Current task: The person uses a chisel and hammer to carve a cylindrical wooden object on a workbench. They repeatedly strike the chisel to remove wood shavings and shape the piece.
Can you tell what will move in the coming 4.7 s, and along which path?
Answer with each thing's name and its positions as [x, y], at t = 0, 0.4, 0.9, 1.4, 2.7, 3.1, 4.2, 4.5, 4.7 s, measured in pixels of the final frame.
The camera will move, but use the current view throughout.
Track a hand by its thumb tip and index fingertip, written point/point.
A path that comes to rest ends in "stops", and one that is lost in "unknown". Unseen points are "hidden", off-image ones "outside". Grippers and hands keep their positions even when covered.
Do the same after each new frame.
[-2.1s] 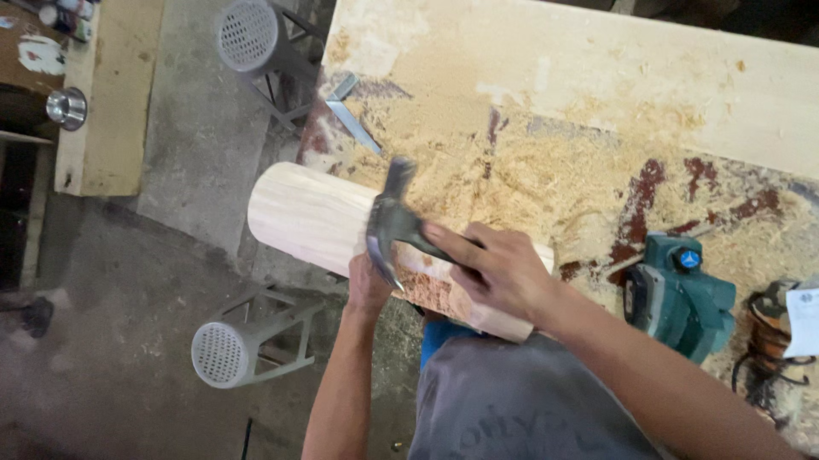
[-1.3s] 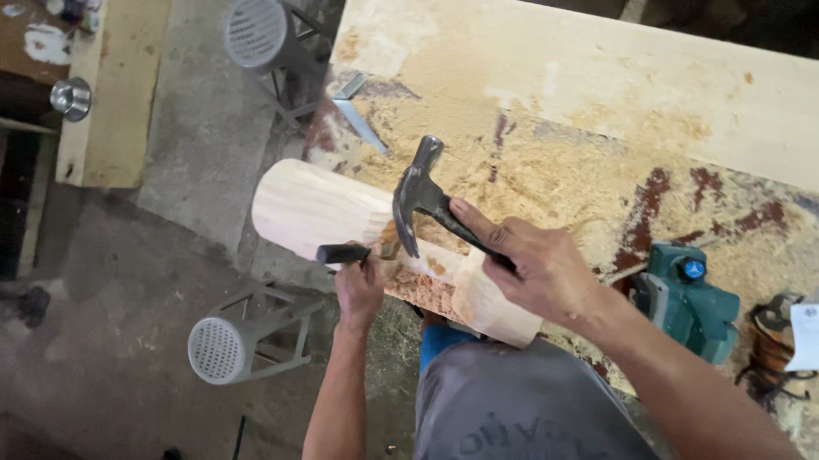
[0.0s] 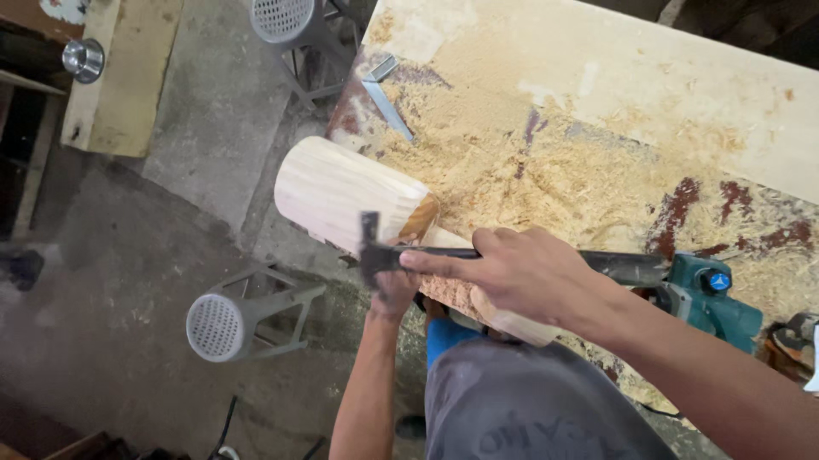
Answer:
black claw hammer: [493, 263] [485, 266] [504, 273] [507, 289] [577, 255] [551, 216] [389, 175] [387, 205] [348, 184]
black-handled chisel: [394, 259] [400, 259] [407, 259] [413, 260] [373, 274] [367, 224] [381, 228] [395, 224] [385, 219]
left hand: [414, 245]/[407, 227] [417, 255]/[419, 240] [429, 258]/[410, 229] [432, 259]/[422, 237] [387, 261]/[389, 261] [384, 223]/[381, 222] [398, 236]/[384, 220] [408, 232]/[399, 222] [404, 229]/[392, 218]
right hand: [487, 270]/[406, 261] [472, 281]/[412, 256] [500, 282]/[440, 276] [512, 297]/[464, 282] [555, 262]/[570, 242] [534, 234]/[545, 201] [408, 190]/[343, 154] [376, 217]/[310, 211] [341, 206]/[279, 178]

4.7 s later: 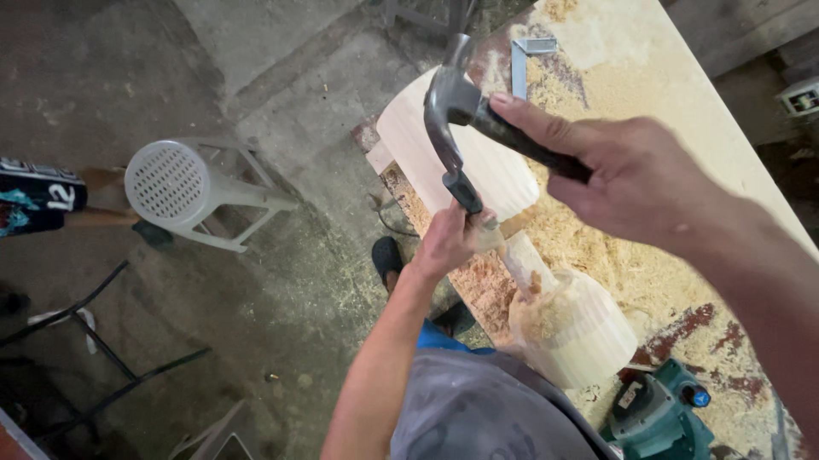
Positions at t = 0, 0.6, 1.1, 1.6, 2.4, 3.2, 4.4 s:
black claw hammer: [569, 166] [592, 201] [617, 197] [585, 250] [614, 281] [667, 288] [599, 269]
black-handled chisel: [471, 202] [472, 222] [469, 218] [466, 241] hidden [462, 219] hidden
left hand: [482, 222]/[478, 206] [483, 228]/[481, 214] [477, 228]/[481, 220] [479, 230]/[484, 217] [489, 257]/[502, 240] [472, 222]/[474, 214] [473, 234]/[477, 216]
right hand: [537, 179]/[499, 109] [569, 214]/[504, 187] [571, 170]/[582, 106] [567, 255]/[494, 220] [593, 282]/[537, 242] [630, 301]/[636, 210] [572, 271]/[507, 237]

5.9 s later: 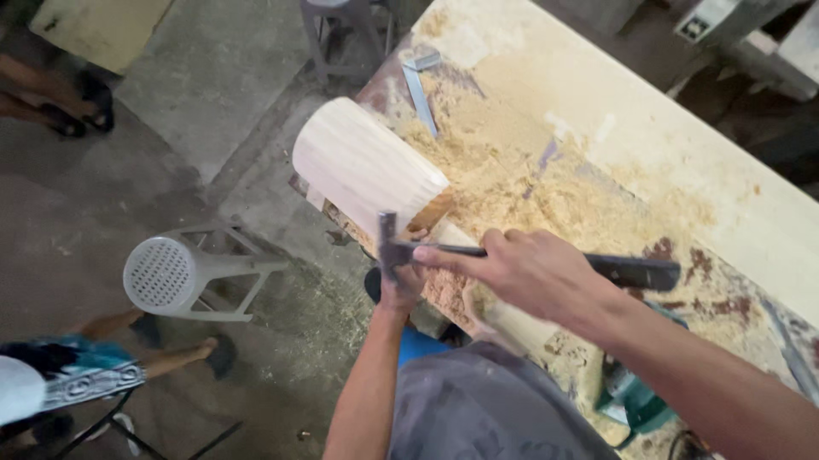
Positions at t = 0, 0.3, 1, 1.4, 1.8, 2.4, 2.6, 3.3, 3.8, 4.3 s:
black claw hammer: [512, 261] [515, 262] [526, 243] [507, 330] [504, 330] [511, 340] [494, 362] [516, 323] [521, 355] [504, 350]
black-handled chisel: hidden hidden [412, 259] [411, 268] [414, 272] [432, 286] [416, 293] [407, 265] [419, 292] [400, 268]
left hand: [428, 253]/[419, 234] [430, 257]/[433, 243] [426, 239]/[425, 213] [421, 265]/[420, 241] [417, 262]/[418, 245] [429, 280]/[435, 265] [432, 278]/[436, 267] [416, 258]/[415, 242] [425, 287]/[430, 269] [418, 261]/[411, 254]
right hand: [492, 272]/[421, 257] [497, 272]/[438, 252] [503, 262]/[462, 232] [486, 340]/[449, 335] [482, 333]/[438, 317] [489, 340]/[444, 324] [477, 363]/[433, 352] [492, 325]/[455, 300] [496, 350]/[458, 331] [485, 355]/[442, 342]

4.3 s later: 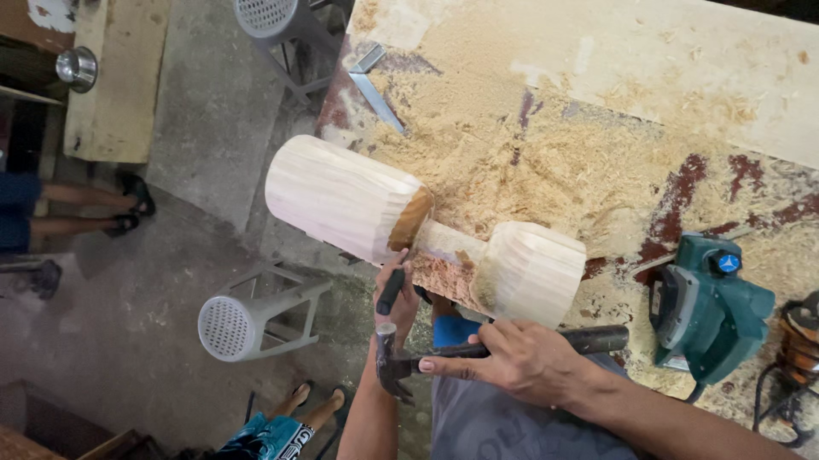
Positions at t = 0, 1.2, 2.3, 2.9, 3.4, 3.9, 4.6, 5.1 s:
black claw hammer: [493, 353] [509, 311] [543, 329] [528, 296] [532, 276] [546, 261] [637, 242] [623, 243]
black-handled chisel: [394, 282] [398, 264] [414, 260] [419, 245] [450, 283] [396, 279] [315, 274] [263, 231]
left hand: [410, 269]/[400, 265] [409, 253]/[406, 243] [423, 256]/[416, 242] [431, 259]/[419, 228] [440, 269]/[446, 257] [424, 227]/[418, 217] [332, 261]/[334, 261] [269, 212]/[275, 216]
right hand: [478, 360]/[423, 365] [483, 324]/[428, 308] [502, 339]/[453, 322] [494, 305]/[456, 270] [500, 290]/[479, 241] [515, 270]/[492, 217] [617, 227]/[637, 213] [607, 272]/[591, 264]

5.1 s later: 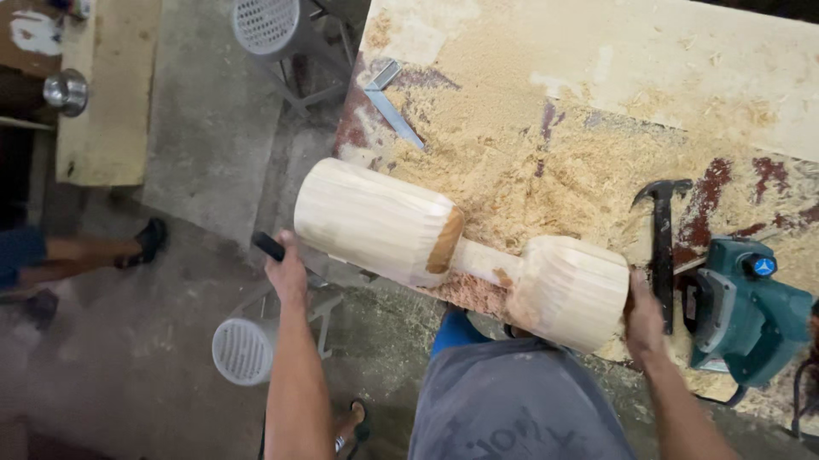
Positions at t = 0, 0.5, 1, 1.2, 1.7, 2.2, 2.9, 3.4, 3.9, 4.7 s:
black claw hammer: [662, 249] [662, 249] [662, 249] [662, 249] [653, 251] [599, 211] [393, 247] [377, 195] [404, 239] [490, 283]
black-handled chisel: [282, 254] [317, 252] [313, 227] [270, 255] [372, 245] [389, 232] [401, 228] [394, 226] [410, 233] [460, 254]
pale dumbbell-shaped wooden workpiece: [452, 252] [464, 256] [469, 269] [471, 266] [446, 252] stops
left hand: [288, 234]/[292, 236] [317, 233]/[324, 236] [329, 216]/[314, 233] [273, 224]/[296, 242] [402, 244]/[384, 236] [410, 238]/[394, 226] [424, 237]/[384, 216] [419, 239]/[394, 223] [429, 243]/[407, 233] [459, 264]/[461, 255]
right hand: [639, 276]/[618, 267] [650, 296]/[621, 275] [651, 292]/[623, 283] [657, 279]/[674, 276] [644, 261]/[678, 234] [619, 211]/[646, 190] [449, 200]/[374, 202] [414, 170]/[365, 126] [434, 201]/[392, 170] [523, 235]/[463, 205]

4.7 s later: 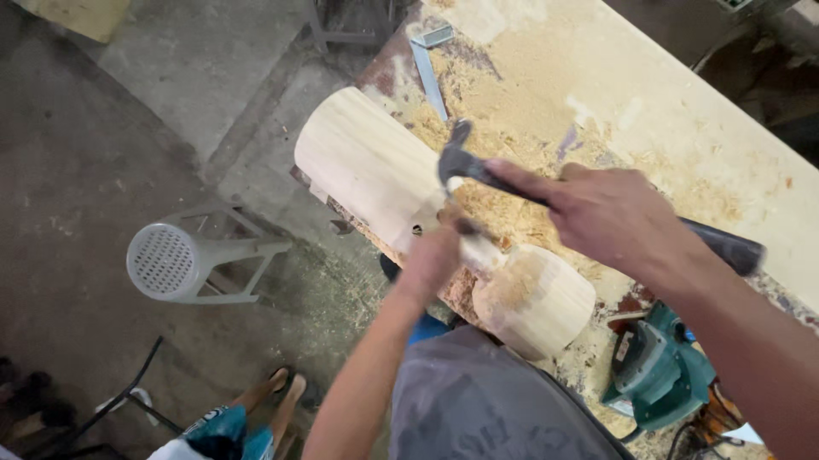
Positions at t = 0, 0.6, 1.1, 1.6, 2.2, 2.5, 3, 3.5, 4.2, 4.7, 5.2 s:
black claw hammer: [576, 207] [528, 197] [397, 134] [544, 42] [461, 214] [464, 126] [492, 239] [550, 234] [535, 168] [523, 186] [532, 202]
black-handled chisel: [461, 224] [382, 188] [401, 189] [405, 192] [414, 201] [405, 204] [417, 223] [464, 272] [411, 181] [421, 188] [421, 190]
left hand: [456, 232]/[461, 224] [402, 197]/[391, 185] [414, 207]/[396, 182] [422, 206]/[401, 184] [423, 218]/[409, 198] [417, 220]/[396, 189] [428, 224]/[417, 208] [450, 261]/[458, 247] [426, 200]/[407, 164] [428, 206]/[404, 181] [429, 215]/[415, 199]
right hand: [550, 214]/[509, 165] [526, 209]/[540, 143] [434, 143]/[411, 103] [535, 62]/[554, 62] [451, 181]/[432, 159] [454, 148]/[409, 79] [502, 226]/[428, 197] [532, 210]/[464, 194] [529, 182]/[468, 118] [507, 173]/[423, 151] [511, 197]/[424, 164]

